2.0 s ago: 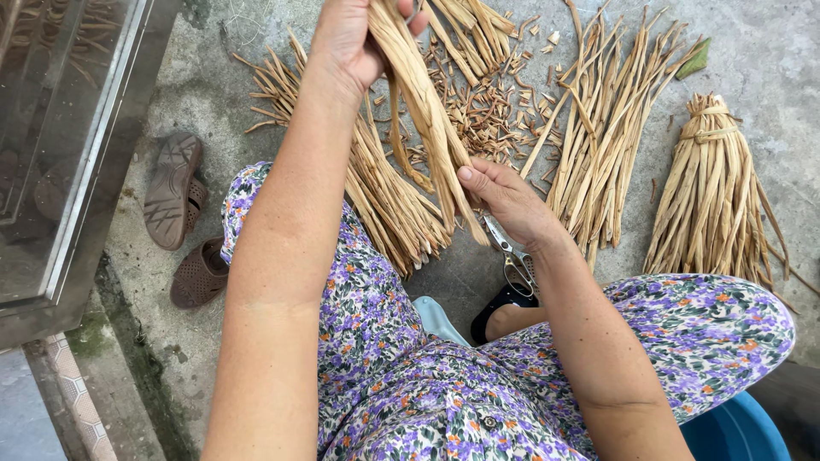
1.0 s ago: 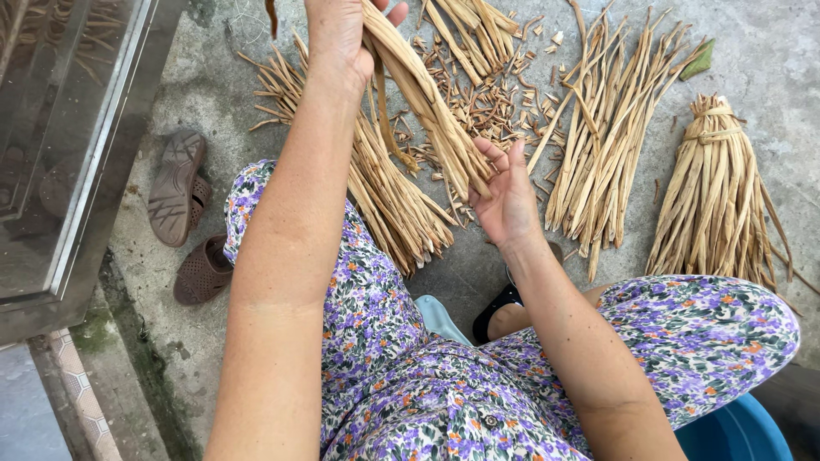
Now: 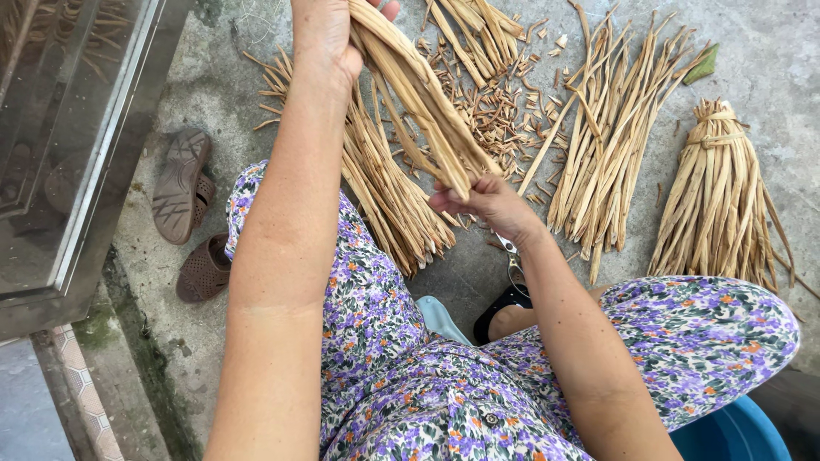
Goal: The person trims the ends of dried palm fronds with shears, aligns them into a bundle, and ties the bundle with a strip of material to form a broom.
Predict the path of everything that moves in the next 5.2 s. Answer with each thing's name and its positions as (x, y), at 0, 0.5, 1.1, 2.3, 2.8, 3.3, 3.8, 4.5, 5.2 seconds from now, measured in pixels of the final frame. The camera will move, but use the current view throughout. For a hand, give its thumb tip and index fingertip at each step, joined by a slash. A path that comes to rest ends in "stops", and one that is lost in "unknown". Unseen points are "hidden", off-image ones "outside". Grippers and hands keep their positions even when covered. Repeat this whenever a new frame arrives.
small bunch of dried stalks: (420, 92) (417, 91) (418, 93) (368, 52) (372, 58) (394, 47) (433, 63) (421, 97) (368, 99)
metal shears: (511, 256) (511, 256) (511, 256) (510, 244) (513, 246) (510, 245) (565, 168) (586, 114) (602, 109)
left hand: outside outside outside (389, 7)/(414, 16) (400, 24)/(421, 38) (409, 37)/(421, 36) (455, 66)/(457, 42) (450, 98)/(453, 92) (370, 90)/(391, 115)
right hand: (452, 195)/(439, 186) (465, 196)/(465, 176) (462, 171)/(496, 112) (508, 244)/(519, 236) (518, 249)/(534, 237) (509, 244)/(517, 236) (535, 206)/(559, 142) (544, 154)/(550, 131) (588, 126)/(563, 114)

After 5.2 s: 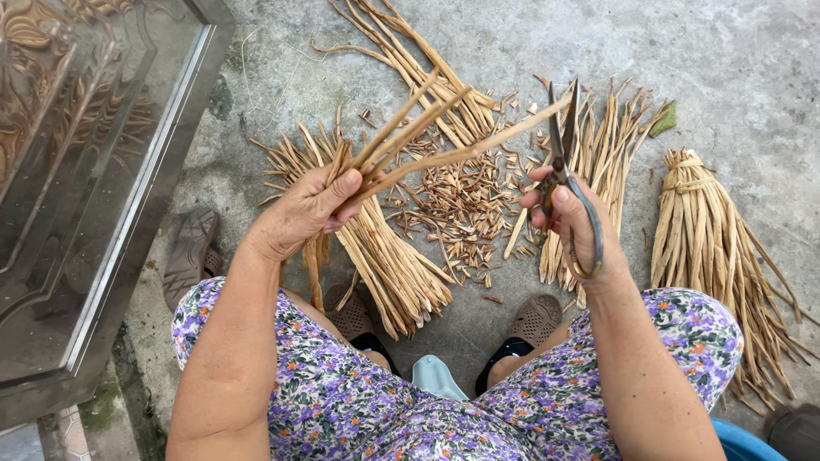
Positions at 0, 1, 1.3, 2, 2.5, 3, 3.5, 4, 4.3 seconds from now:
small bunch of dried stalks: (359, 179) (426, 193) (466, 186) (365, 219) hidden hidden hidden hidden hidden
large bunch of long dried stalks: (602, 166) (602, 166) (602, 166) (602, 166) (602, 166) (602, 166) (598, 161) (598, 156) (584, 149)
pile of trimmed dried stalks: (374, 250) (374, 250) (374, 250) (374, 250) (346, 212) (338, 213) stops
metal shears: (564, 179) (435, 188) (476, 163) (489, 221) (504, 298) (509, 303) stops
left hand: (359, 173)/(381, 190) (403, 130)/(408, 107) (499, 247)/(477, 193) (404, 254)/(378, 259) (381, 250)/(330, 241) (395, 239)/(387, 224) (448, 259)/(450, 251) (519, 267)/(495, 239) (530, 277)/(503, 242)
right hand: (558, 189)/(537, 178) (416, 219)/(433, 187) (445, 163)/(465, 143) (480, 232)/(495, 225) (509, 329)/(512, 317) (575, 261)/(590, 262) (583, 235)/(590, 237) (578, 234)/(592, 245) (547, 209)/(584, 217)

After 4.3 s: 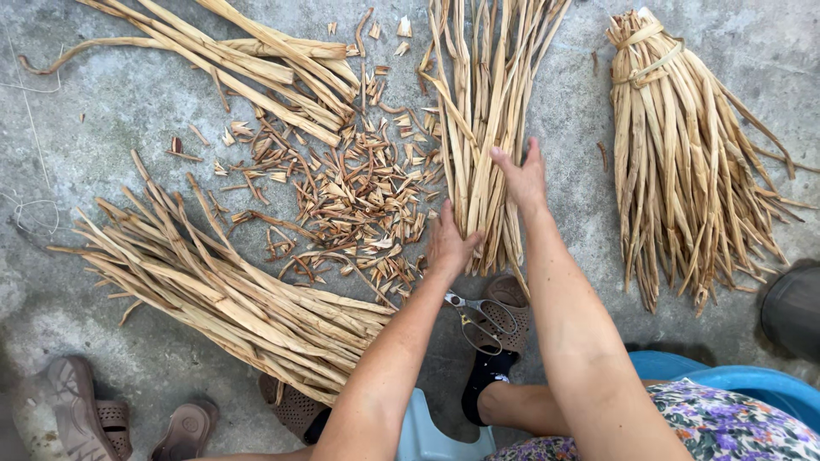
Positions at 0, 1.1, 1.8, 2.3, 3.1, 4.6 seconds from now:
large bunch of long dried stalks: (487, 134) (356, 171) (381, 268) (384, 236) outside outside
metal shears: (469, 311) (469, 311) (469, 311) (469, 311) (464, 273) outside
left hand: (487, 233)/(446, 197) (425, 167)/(411, 126) (445, 225)/(391, 138) (430, 190)/(406, 157) (61, 420)/(117, 337) outside/(139, 380)
right hand: (482, 150)/(529, 134) (404, 210)/(419, 135) (401, 210)/(396, 170) (393, 213)/(385, 184) (472, 257)/(484, 237) (473, 268)/(418, 240)

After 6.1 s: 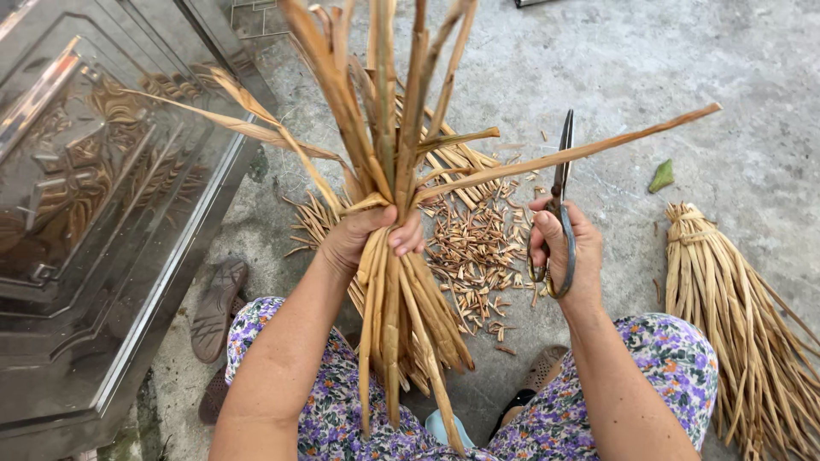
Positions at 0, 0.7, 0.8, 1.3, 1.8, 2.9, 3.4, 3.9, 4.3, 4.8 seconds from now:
large bunch of long dried stalks: (387, 211) (380, 204) (383, 207) (408, 227) (396, 233) (363, 220) (379, 207) (392, 210) (396, 220) (399, 223)
metal shears: (557, 205) (612, 224) (596, 230) (588, 229) (609, 230) (589, 237) (606, 233) (589, 243) stops
left hand: (390, 211)/(422, 211) (397, 211)/(417, 194) (399, 216)/(413, 210) (424, 252)/(424, 252) (412, 261)/(410, 260) (385, 234)/(386, 232) (397, 221)/(395, 223) (403, 232)/(399, 229) (402, 245)/(397, 242) (410, 250)/(404, 247)
right hand: (537, 215)/(533, 210) (573, 234)/(591, 212) (556, 244)/(578, 214) (537, 254)/(559, 221) (553, 247)/(580, 207) (552, 248)/(562, 231) (563, 247)/(584, 223) (549, 266)/(571, 236) (553, 260)/(574, 229) (550, 264)/(567, 235)

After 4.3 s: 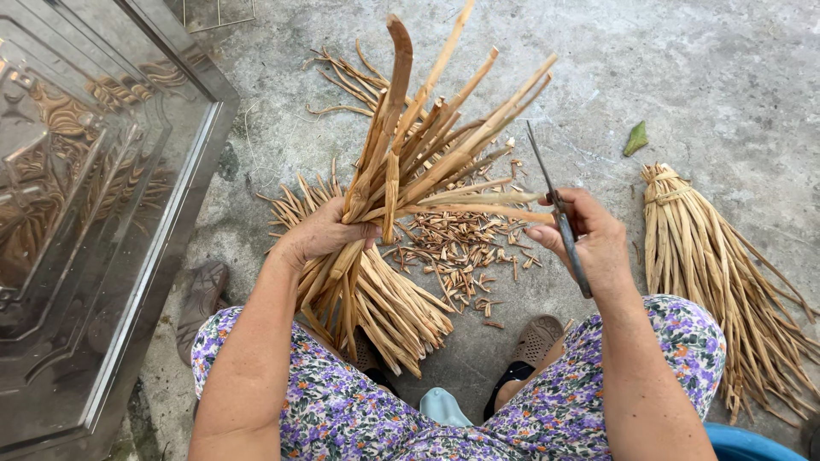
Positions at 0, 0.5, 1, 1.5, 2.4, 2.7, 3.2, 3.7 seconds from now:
large bunch of long dried stalks: (372, 207) (375, 209) (377, 202) (385, 204) (388, 205) (389, 207) (394, 211) (386, 199)
metal shears: (557, 209) (557, 209) (607, 206) (518, 224) (514, 226) (513, 227) (515, 226) (552, 217)
left hand: (380, 232)/(376, 229) (388, 236)/(383, 233) (388, 227)/(382, 226) (394, 232)/(389, 223) (396, 235)/(393, 221) (397, 238)/(394, 221) (399, 241)/(396, 224) (394, 224)/(389, 207)
right hand: (530, 232)/(549, 199) (527, 236)/(543, 206) (567, 217)/(589, 188) (498, 254)/(517, 220) (492, 249)/(506, 232) (490, 246)/(500, 231) (491, 250)/(502, 235) (519, 234)/(543, 200)

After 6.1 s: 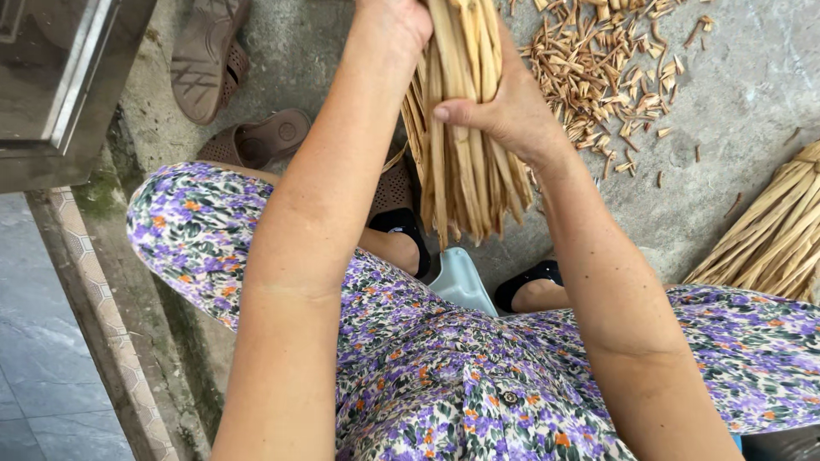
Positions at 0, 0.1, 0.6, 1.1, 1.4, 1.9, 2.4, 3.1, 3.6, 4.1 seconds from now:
large bunch of long dried stalks: (464, 83) (468, 89) (440, 104) (432, 99) (433, 96) (421, 89) (412, 78) (405, 65) (397, 62) (433, 53)
single dried tying strip: hidden hidden hidden hidden hidden hidden (411, 181) (478, 48) (487, 67) (505, 71)
right hand: (434, 121)/(478, 7) (441, 119)/(482, 19) (428, 146)/(471, 88) (423, 167)/(474, 103) (415, 185)/(470, 115) (416, 181)/(466, 112) (408, 179)/(459, 113) (413, 162)/(434, 129) (414, 173)/(431, 140) (459, 139)/(471, 115)

